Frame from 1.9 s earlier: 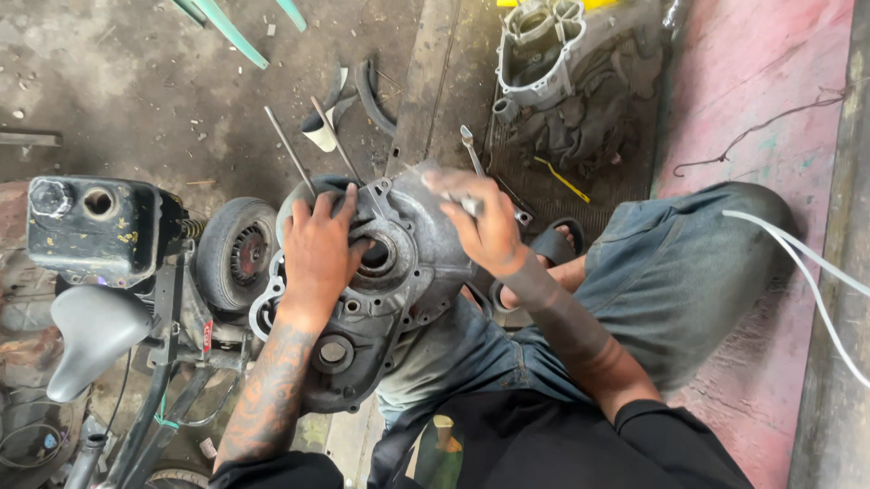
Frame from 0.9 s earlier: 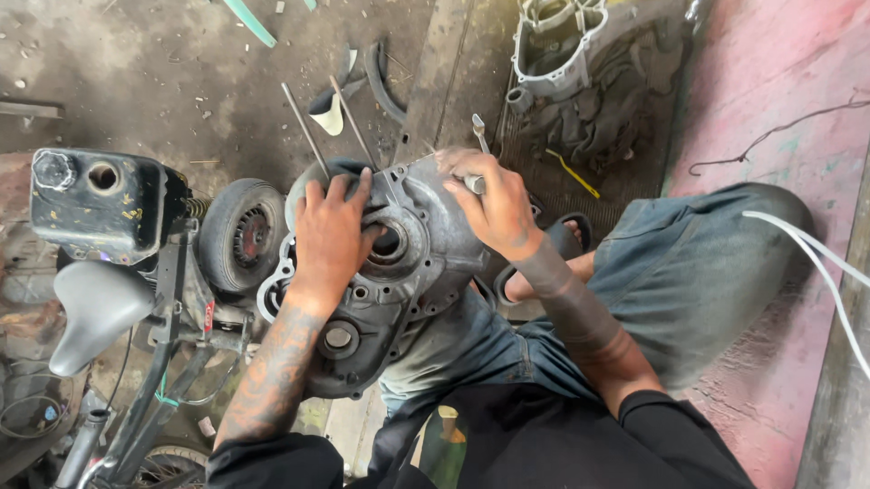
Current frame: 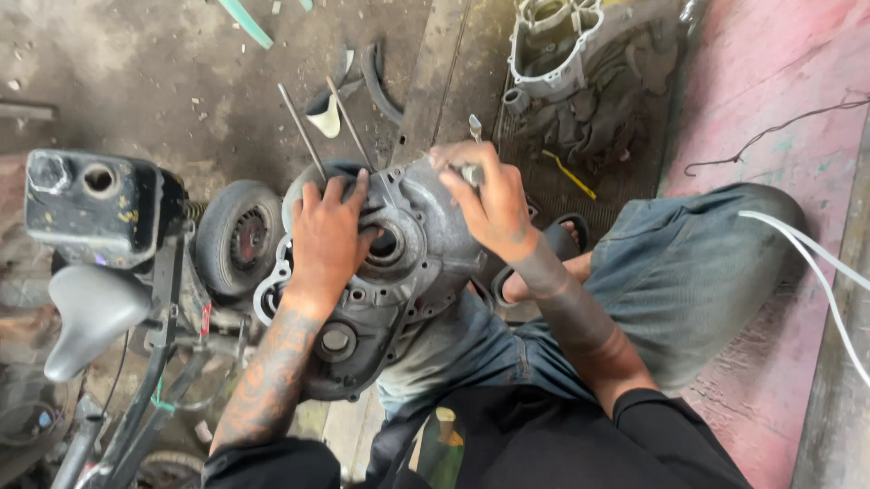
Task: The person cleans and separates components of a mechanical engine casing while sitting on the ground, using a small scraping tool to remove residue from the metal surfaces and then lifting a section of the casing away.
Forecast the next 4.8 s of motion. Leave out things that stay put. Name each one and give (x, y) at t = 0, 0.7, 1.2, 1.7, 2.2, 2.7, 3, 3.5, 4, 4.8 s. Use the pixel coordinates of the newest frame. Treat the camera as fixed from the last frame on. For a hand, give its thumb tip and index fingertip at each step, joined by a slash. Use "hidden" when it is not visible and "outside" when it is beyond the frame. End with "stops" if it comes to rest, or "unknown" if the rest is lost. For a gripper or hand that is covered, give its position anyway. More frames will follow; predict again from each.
small scraping file with white handle: (453, 167) (438, 184) (447, 166) (429, 169) (438, 187) (463, 185) (458, 174) (519, 136) (478, 170) (455, 142)
right hand: (440, 175)/(450, 171) (427, 189)/(436, 181) (453, 164)/(463, 162) (436, 167)/(444, 166) (435, 201)/(442, 197) (455, 198)/(469, 193) (453, 181)/(467, 178) (551, 133)/(559, 131) (499, 184)/(511, 174) (473, 129)/(471, 121)

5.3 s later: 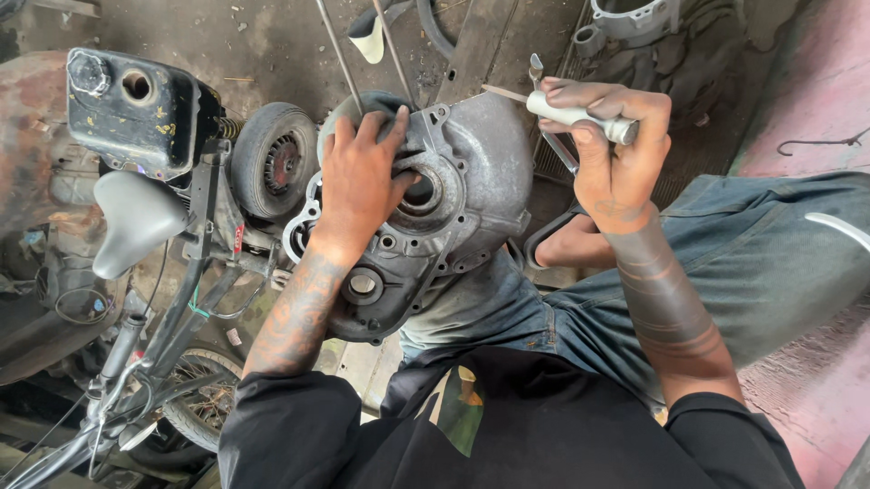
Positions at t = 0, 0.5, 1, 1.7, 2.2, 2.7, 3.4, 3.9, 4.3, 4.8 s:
small scraping file with white handle: (557, 110) (546, 111) (543, 115) (547, 115) (505, 94) (549, 112) (538, 118) (540, 119) (542, 120) (515, 115)
right hand: (589, 126)/(603, 116) (568, 129)/(587, 118) (564, 132)/(584, 121) (569, 134)/(588, 124) (511, 86)/(519, 79) (575, 128)/(592, 115) (562, 137)/(580, 124) (563, 138)/(581, 128) (566, 141)/(584, 128) (518, 127)/(536, 121)

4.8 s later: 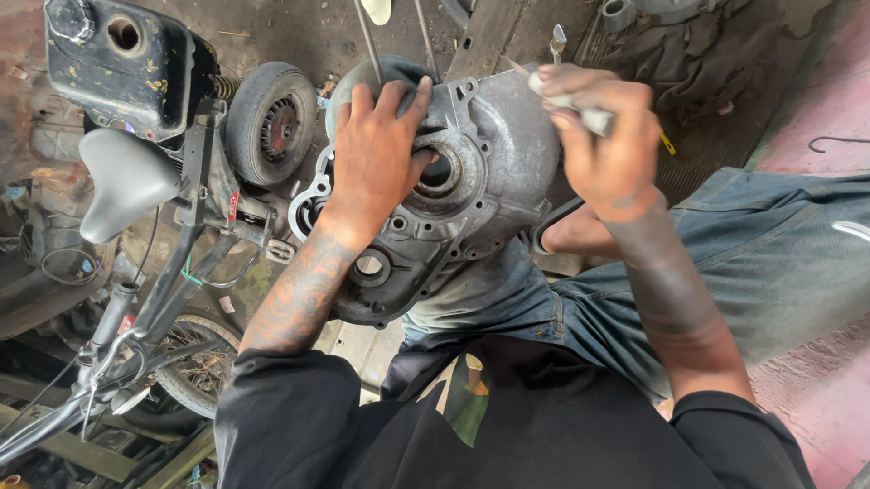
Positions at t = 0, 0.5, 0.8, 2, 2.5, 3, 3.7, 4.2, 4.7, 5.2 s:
small scraping file with white handle: (557, 95) (616, 81) (592, 90) (586, 69) (547, 77) (544, 84) (593, 72) (591, 80) (619, 115) (611, 116)
right hand: (560, 109)/(581, 104) (649, 93)/(670, 72) (613, 106)/(629, 94) (620, 75)/(630, 65) (547, 80)/(559, 76) (540, 90)/(555, 91) (626, 67)/(640, 72) (624, 75)/(634, 74) (654, 138)/(666, 130) (637, 145)/(651, 132)

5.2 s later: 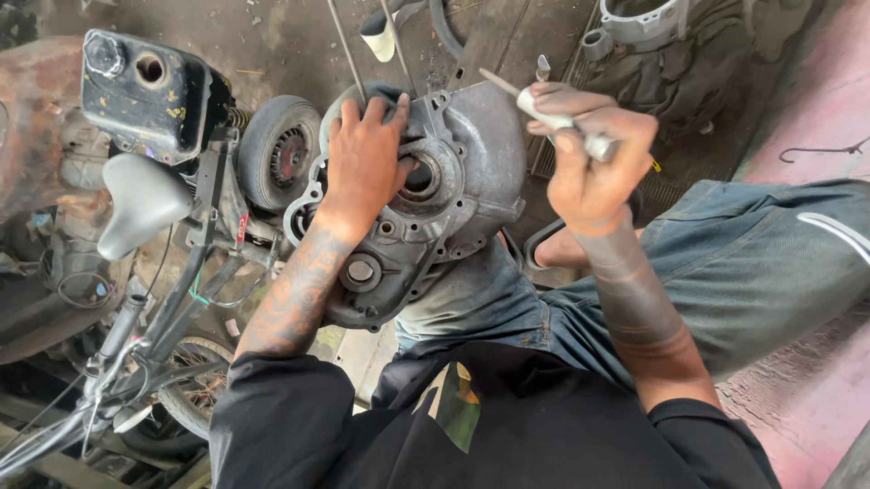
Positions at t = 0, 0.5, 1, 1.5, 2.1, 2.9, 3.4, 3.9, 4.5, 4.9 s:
small scraping file with white handle: (548, 113) (540, 102) (513, 101) (511, 91) (540, 88) (516, 103) (502, 116) (468, 112) (482, 112) (471, 115)
right hand: (569, 135)/(585, 126) (551, 98)/(566, 100) (516, 100)/(524, 99) (512, 96)/(517, 95) (562, 96)/(578, 95) (535, 120)/(553, 114) (507, 122)/(525, 121) (464, 118)/(472, 117) (496, 118)/(506, 109) (470, 123)/(476, 113)

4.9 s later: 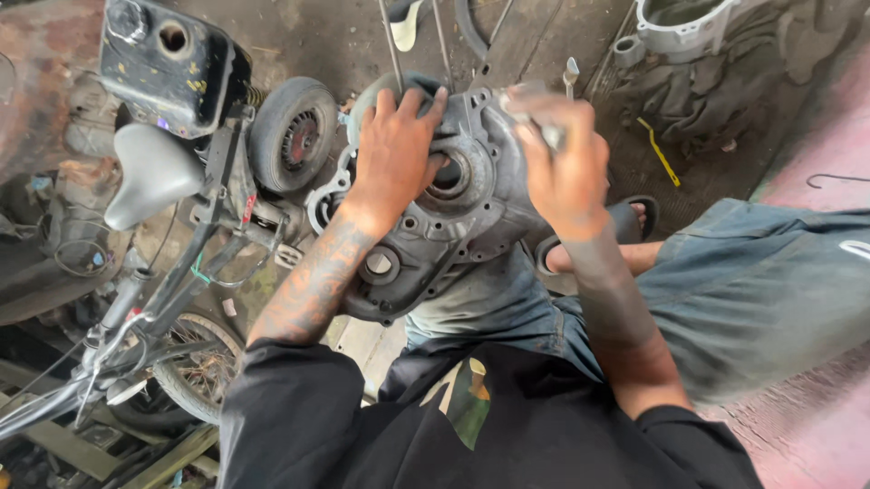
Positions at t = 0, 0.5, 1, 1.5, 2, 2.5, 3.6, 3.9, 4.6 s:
small scraping file with white handle: (526, 114) (512, 138) (546, 134) (568, 127) (575, 127) (743, 92) (578, 157) (555, 174) (538, 110)
right hand: (524, 122)/(531, 113) (510, 154)/(497, 135) (544, 161)/(554, 157) (569, 151)/(581, 151) (583, 142)/(597, 138) (826, 106)/(821, 97) (592, 193)/(600, 156) (562, 200)/(564, 141) (541, 156)/(535, 102)

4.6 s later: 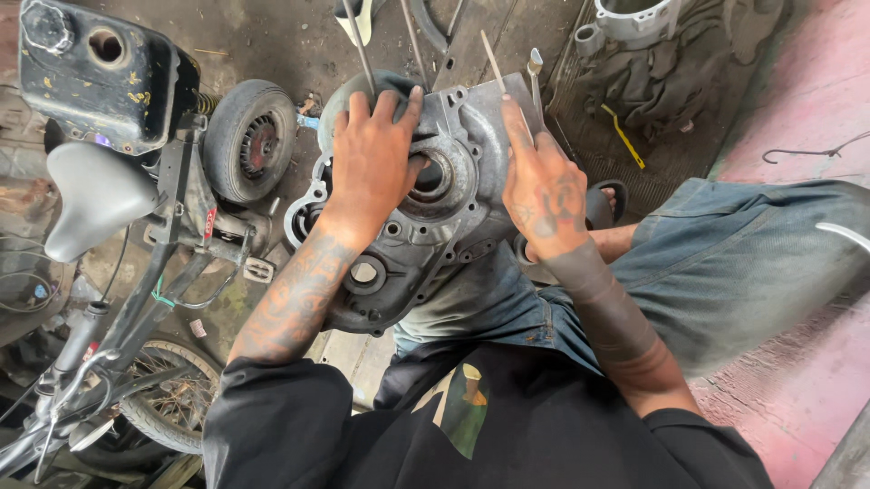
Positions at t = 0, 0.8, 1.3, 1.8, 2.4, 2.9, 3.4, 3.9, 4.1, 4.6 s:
small scraping file with white handle: (511, 109) (511, 114) (527, 153) (523, 113) (534, 141) (535, 142) (508, 75) (542, 155) (538, 152) (534, 148)
right hand: (517, 155)/(507, 101) (524, 162)/(505, 104) (536, 206)/(527, 142) (527, 163)/(518, 108) (542, 184)/(532, 134) (543, 194)/(533, 138) (514, 89)/(490, 56) (550, 185)/(544, 132) (546, 184)/(538, 135) (545, 181)/(533, 132)

